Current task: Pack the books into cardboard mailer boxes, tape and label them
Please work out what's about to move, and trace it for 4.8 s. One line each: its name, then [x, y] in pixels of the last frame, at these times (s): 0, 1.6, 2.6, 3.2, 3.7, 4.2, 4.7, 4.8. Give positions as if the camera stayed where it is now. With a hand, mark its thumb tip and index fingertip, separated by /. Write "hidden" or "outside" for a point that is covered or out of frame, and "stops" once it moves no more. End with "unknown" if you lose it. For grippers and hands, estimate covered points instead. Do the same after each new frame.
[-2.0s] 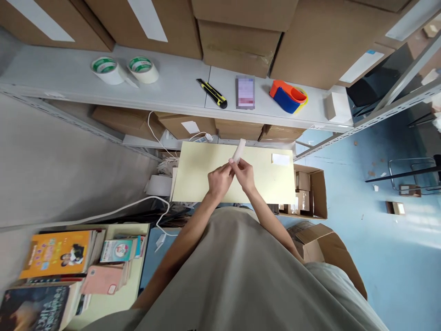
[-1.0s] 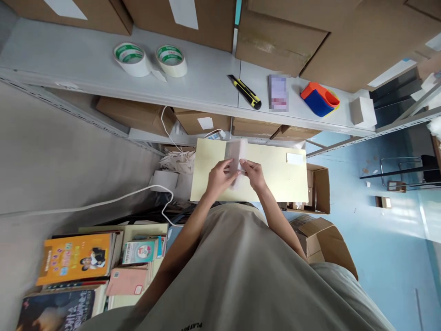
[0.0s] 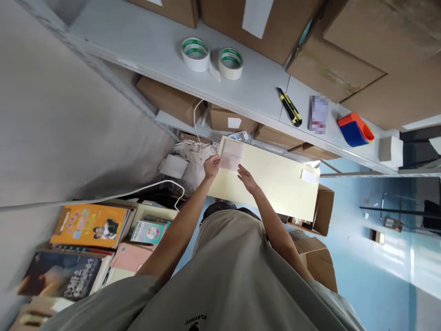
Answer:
brown cardboard mailer box: hidden outside hidden [273, 204] [290, 186] [293, 189] [287, 190] [286, 190]
left hand: [223, 158]/[220, 158] outside unknown
right hand: [235, 168]/[236, 163] outside [193, 294]/[202, 246] [294, 209]/[293, 203] [304, 195]/[300, 189] [308, 195]/[299, 186] [300, 187]/[297, 181] [300, 187]/[297, 183]

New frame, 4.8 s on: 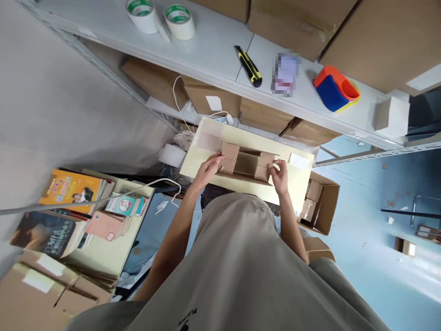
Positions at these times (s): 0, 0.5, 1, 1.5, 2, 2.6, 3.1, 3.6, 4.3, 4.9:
brown cardboard mailer box: [247, 164] [226, 162] [213, 169] [247, 163] [252, 163] [257, 158] stops
orange and blue tape dispenser: [336, 89] [336, 89] [336, 89] [336, 89] [336, 89] [336, 89] [336, 89] [329, 87] [279, 139] [254, 162]
left hand: [223, 162]/[224, 162] [203, 171]/[198, 162] [191, 182]/[188, 179] [224, 161]/[225, 158] [235, 154]/[235, 154] [239, 149]/[239, 150] [240, 147]/[238, 145] [279, 102]/[280, 97] [266, 154]/[261, 151] [239, 141]/[243, 147]
right hand: [269, 164]/[271, 163] [249, 164]/[245, 155] [229, 167]/[229, 159] [267, 165]/[268, 163] [273, 163]/[270, 163] [278, 159]/[275, 159] [281, 158]/[278, 156] [323, 99]/[335, 89] [271, 149]/[272, 147] [252, 172]/[255, 167]

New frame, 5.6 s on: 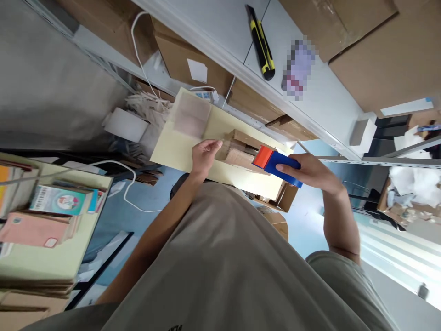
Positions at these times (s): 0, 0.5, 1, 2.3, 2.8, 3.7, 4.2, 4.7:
brown cardboard mailer box: [243, 152] [243, 152] [245, 155] [256, 162] [260, 168] [255, 168] [253, 171] [267, 162]
orange and blue tape dispenser: [277, 165] [255, 141] [247, 144] [270, 164] [270, 169] [296, 180] [275, 182] [300, 169]
left hand: [224, 140]/[220, 145] [224, 140]/[224, 145] [229, 145]/[229, 148] [240, 166]/[240, 153] [242, 180]/[251, 148] [235, 181]/[247, 152] [235, 182]/[249, 158] [256, 170]/[270, 143]
right hand: [272, 165]/[288, 175] [247, 142]/[268, 149] [239, 142]/[262, 154] [259, 167]/[274, 169] [258, 172]/[266, 169] [286, 180]/[297, 184] [273, 182]/[275, 182] [300, 169]/[297, 174]

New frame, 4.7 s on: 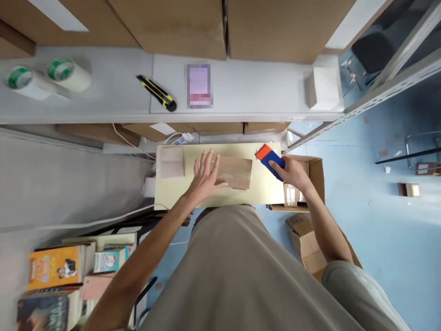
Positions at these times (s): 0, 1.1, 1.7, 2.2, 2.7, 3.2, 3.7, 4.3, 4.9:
brown cardboard mailer box: [231, 172] [221, 166] [212, 165] [213, 174] [212, 171] [210, 173] [214, 171] [211, 173] [215, 177]
orange and blue tape dispenser: [271, 162] [258, 86] stops
left hand: [226, 184]/[220, 154] [213, 158]/[205, 161] [196, 192]/[199, 190] [195, 170]/[197, 175] [190, 175]/[192, 175] [201, 182]/[203, 185] [205, 188]/[206, 189] [204, 187]/[204, 183] [167, 174]/[168, 173]
right hand: [270, 163]/[276, 168] [241, 166]/[241, 178] [241, 183]/[238, 183] [236, 169]/[237, 172] [236, 174]/[237, 177] [225, 167]/[220, 162] [231, 158]/[230, 161] [228, 161]/[227, 156] [169, 171]/[175, 167]

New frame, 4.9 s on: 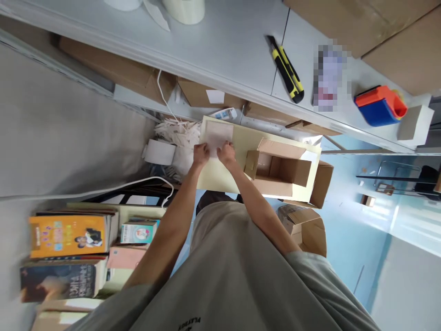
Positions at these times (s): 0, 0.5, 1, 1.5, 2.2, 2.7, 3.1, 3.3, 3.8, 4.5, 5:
book wrapped in white foam: [218, 137] [219, 139] [211, 135] [313, 156] [371, 186] [306, 181] [295, 183] [309, 183] stops
right hand: [219, 149]/[223, 145] [226, 141]/[233, 143] [216, 143]/[217, 138] [300, 163]/[294, 156] [321, 163]/[336, 141] [289, 165]/[282, 163] [281, 167]/[275, 171] [293, 173]/[285, 170] [291, 176]/[286, 170] [287, 185]/[283, 176] [289, 170]/[299, 149]

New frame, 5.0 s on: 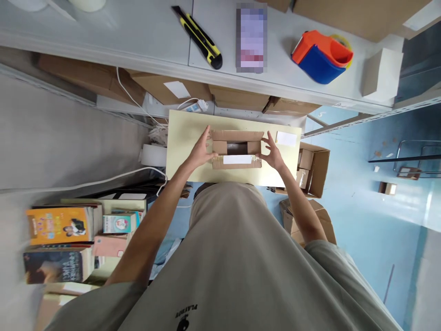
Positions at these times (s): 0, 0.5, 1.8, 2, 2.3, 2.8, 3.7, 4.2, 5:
orange and blue tape dispenser: [322, 57] [322, 57] [322, 57] [315, 58] [300, 76] [243, 145] [220, 172] [224, 153] [232, 153]
left hand: [220, 153]/[211, 126] [216, 154]/[218, 151] [259, 102]/[261, 99] [304, 78]/[312, 69] [276, 112]/[278, 105] [236, 163]/[235, 161] [215, 159]/[215, 162] [205, 147]/[205, 152] [220, 152]/[219, 154]
right hand: [253, 152]/[263, 130] [257, 155]/[256, 152] [309, 86]/[315, 67] [307, 73]/[318, 56] [294, 89]/[300, 82] [237, 153]/[238, 148] [216, 174]/[237, 174] [216, 159]/[242, 162] [225, 159]/[245, 161]

